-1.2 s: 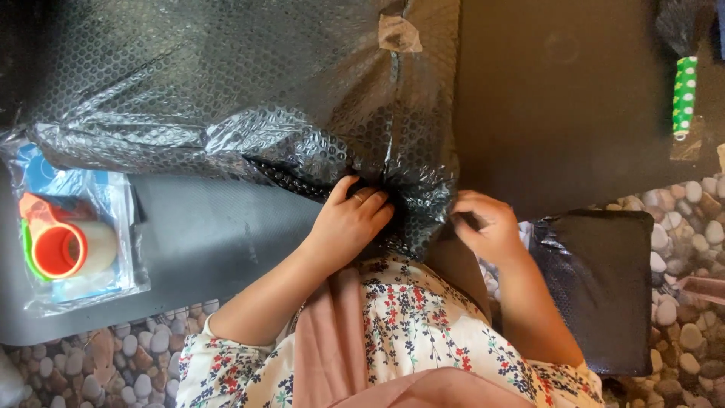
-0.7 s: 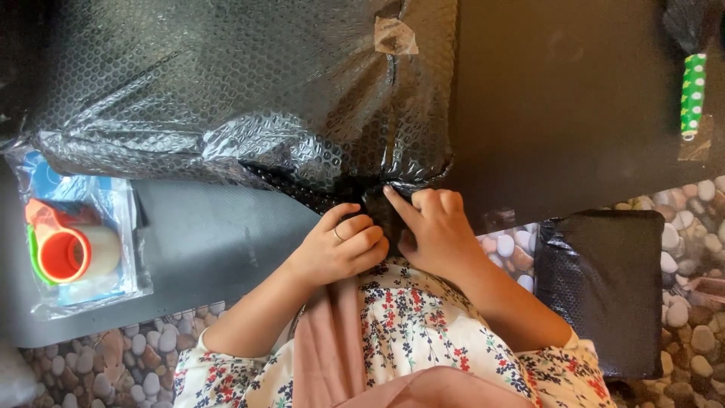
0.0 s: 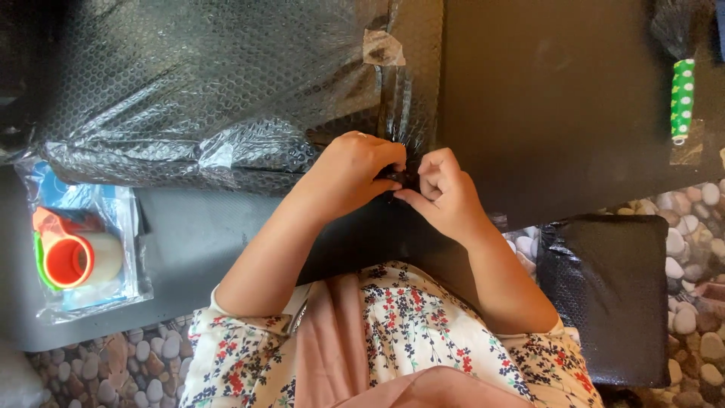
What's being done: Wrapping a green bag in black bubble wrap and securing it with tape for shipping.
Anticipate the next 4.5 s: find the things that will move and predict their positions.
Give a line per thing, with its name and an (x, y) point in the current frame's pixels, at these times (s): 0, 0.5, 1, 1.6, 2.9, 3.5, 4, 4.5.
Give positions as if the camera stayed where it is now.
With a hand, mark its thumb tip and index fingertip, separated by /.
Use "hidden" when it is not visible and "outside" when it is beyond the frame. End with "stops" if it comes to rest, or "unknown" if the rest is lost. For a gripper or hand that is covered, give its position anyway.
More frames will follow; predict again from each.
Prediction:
large black bubble-wrapped package: (249, 91) (252, 94) (275, 83) (274, 89) (240, 95) (238, 92) (235, 95) (231, 90)
small piece of clear tape: (497, 221) (497, 221) (497, 221) (497, 228) (369, 185) (371, 172) (372, 180) (342, 184)
left hand: (394, 181)/(406, 162) (408, 234)/(407, 195) (423, 221)/(413, 183) (437, 229)/(429, 193) (428, 223)/(426, 227) (428, 221)/(427, 225) (360, 248)/(367, 238) (54, 166)/(23, 161)
right hand: (404, 191)/(422, 170) (408, 184)/(419, 165) (551, 235)/(560, 230) (498, 243)/(498, 246) (377, 186)/(378, 183) (380, 194)/(368, 188) (380, 190)/(362, 155) (362, 183)/(360, 153)

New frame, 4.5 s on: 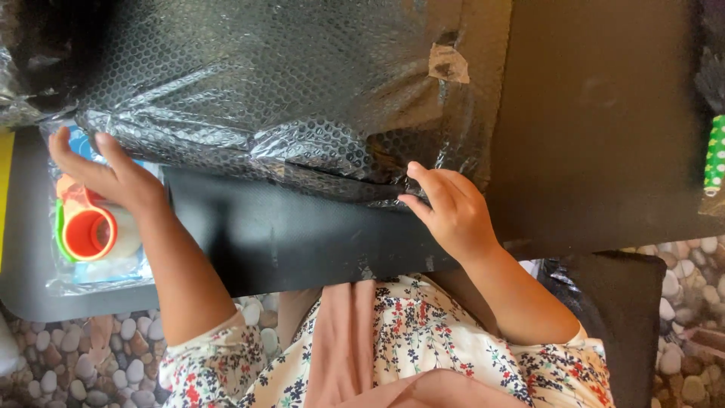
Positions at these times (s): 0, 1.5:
large black bubble-wrapped package: (294, 91) (368, 85)
left hand: (102, 141)/(71, 132) (190, 235)/(174, 199)
right hand: (403, 197)/(413, 170) (505, 60)/(525, 9)

